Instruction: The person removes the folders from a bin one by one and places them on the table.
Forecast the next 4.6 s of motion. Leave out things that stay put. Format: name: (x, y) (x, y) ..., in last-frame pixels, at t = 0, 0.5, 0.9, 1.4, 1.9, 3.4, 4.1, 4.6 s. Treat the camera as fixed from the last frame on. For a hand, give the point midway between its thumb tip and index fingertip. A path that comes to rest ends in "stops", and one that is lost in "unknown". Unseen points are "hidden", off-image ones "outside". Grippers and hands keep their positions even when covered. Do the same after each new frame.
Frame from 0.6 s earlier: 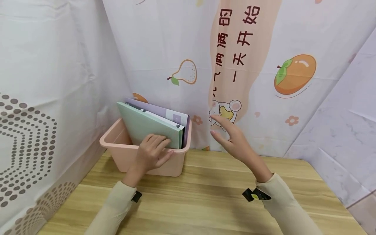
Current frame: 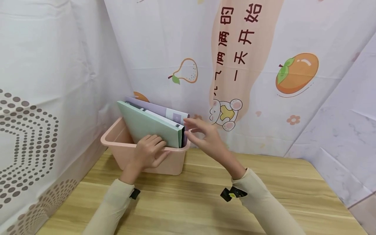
right hand: (183, 128) (176, 130) (175, 132) (176, 131) (177, 130) (179, 129) stops

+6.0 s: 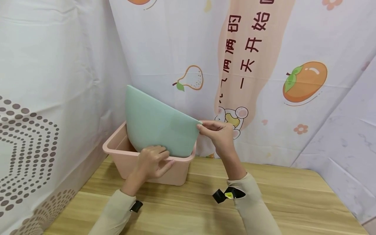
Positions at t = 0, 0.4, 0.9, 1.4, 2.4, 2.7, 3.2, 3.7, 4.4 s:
mint green folder: (160, 127) (161, 126) (161, 127) (161, 127) (163, 122) stops
right hand: (197, 126) (198, 125) (197, 125) (197, 126) (203, 122) (209, 120) stops

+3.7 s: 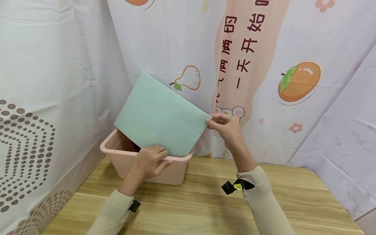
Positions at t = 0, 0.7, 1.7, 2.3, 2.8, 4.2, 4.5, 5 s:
mint green folder: (162, 119) (162, 119) (164, 110) (181, 95) (197, 97) (261, 136) (263, 148) (254, 167)
right hand: (206, 120) (205, 120) (210, 110) (235, 97) (257, 96) (334, 125) (331, 130) (308, 141)

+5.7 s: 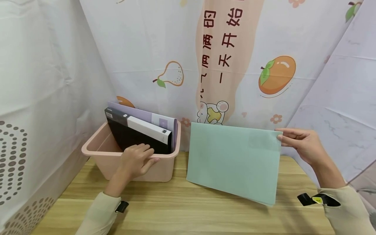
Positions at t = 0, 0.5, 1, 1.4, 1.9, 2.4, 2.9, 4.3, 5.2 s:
mint green folder: (233, 161) (230, 163) (225, 165) (221, 166) (218, 168) (216, 174) (218, 177) (212, 178) (212, 176)
right hand: (279, 136) (275, 140) (270, 141) (264, 142) (257, 143) (253, 148) (253, 150) (243, 149) (241, 148)

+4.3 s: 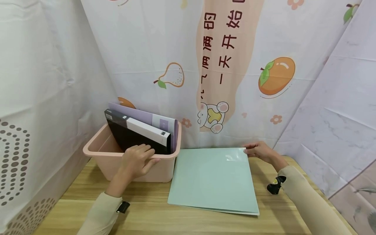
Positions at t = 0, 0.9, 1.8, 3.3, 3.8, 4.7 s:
right hand: (244, 150) (242, 149) (241, 152) (240, 155) stops

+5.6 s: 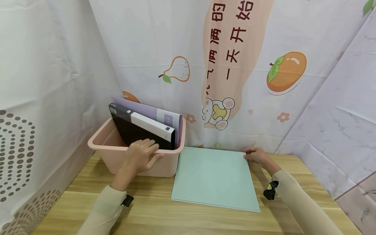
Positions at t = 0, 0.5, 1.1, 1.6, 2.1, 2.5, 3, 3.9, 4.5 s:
right hand: (243, 155) (244, 155) (243, 155) (243, 156) (243, 156) (243, 155) (243, 154) (244, 153) (246, 147)

